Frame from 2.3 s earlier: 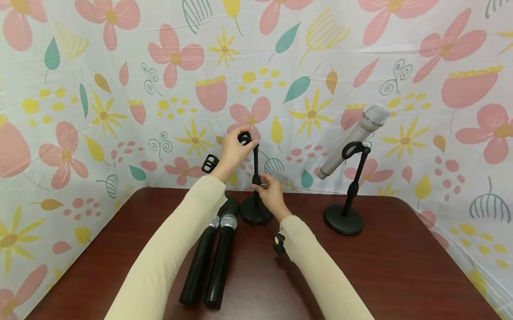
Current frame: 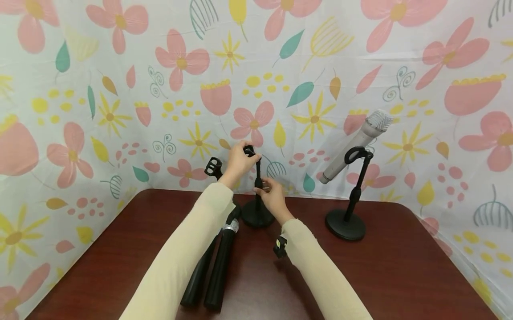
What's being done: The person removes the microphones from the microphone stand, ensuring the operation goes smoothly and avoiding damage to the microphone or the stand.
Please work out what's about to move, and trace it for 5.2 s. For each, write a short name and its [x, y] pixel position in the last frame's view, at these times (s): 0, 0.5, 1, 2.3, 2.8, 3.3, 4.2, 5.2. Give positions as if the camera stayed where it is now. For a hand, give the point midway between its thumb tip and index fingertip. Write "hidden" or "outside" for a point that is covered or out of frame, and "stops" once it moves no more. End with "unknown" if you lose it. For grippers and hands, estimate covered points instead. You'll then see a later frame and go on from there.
left hand: [265, 148] [265, 155] [266, 160] [264, 161] [268, 161] [272, 169] [273, 178] [278, 186]
right hand: [264, 182] [264, 182] [264, 183] [272, 187] [288, 188] [315, 194] [374, 186] [364, 191]

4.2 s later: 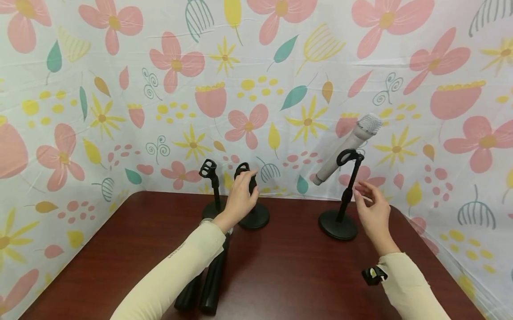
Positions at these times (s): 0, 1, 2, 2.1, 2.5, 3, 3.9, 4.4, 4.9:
black microphone stand: [347, 195] [348, 194] [342, 192] [340, 191] [330, 191] [314, 191] [288, 192] [283, 194] [283, 194]
silver microphone: [346, 148] [346, 148] [346, 148] [346, 148] [346, 148] [346, 148] [346, 148] [271, 147] [271, 146]
left hand: [267, 179] [272, 187] [272, 187] [272, 187] [271, 185] [268, 177] [281, 140] [286, 132] [285, 133]
right hand: [365, 187] [356, 192] [349, 190] [348, 190] [337, 189] [321, 190] [295, 190] [290, 193] [289, 194]

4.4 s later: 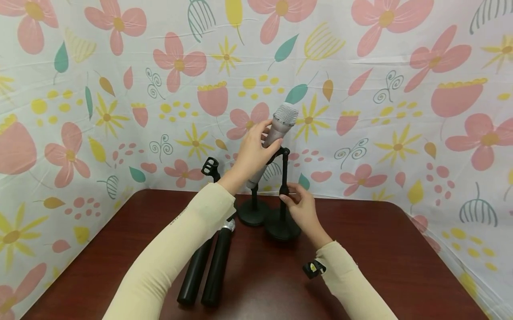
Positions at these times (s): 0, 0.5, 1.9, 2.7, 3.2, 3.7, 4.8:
silver microphone: [271, 144] [271, 143] [267, 132] [260, 119] [252, 107] [252, 159] [250, 218]
left hand: [286, 130] [285, 131] [279, 115] [271, 100] [261, 88] [262, 141] [263, 199]

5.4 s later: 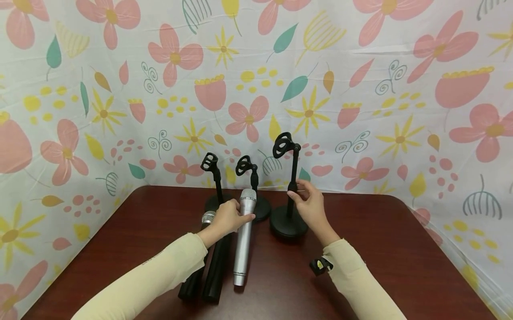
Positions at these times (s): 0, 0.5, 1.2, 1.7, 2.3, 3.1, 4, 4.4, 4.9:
silver microphone: [244, 236] [242, 246] [243, 257] stops
left hand: [256, 214] [255, 227] [257, 236] [256, 238] [254, 228] [254, 208] [258, 177] [257, 170] [263, 158]
right hand: [299, 186] [299, 186] [299, 189] [299, 189] [298, 190] [301, 186] [301, 177] stops

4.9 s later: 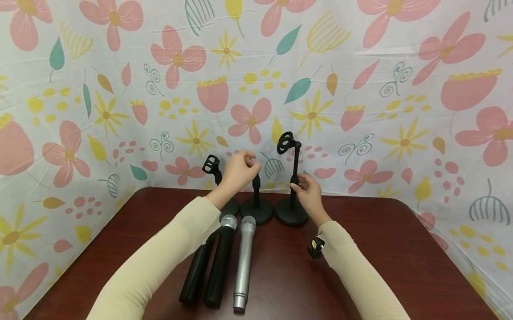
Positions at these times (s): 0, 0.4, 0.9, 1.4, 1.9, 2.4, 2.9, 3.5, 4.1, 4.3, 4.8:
left hand: [265, 161] [281, 145] [297, 135] [304, 135] [305, 136] [305, 138] [304, 140] stops

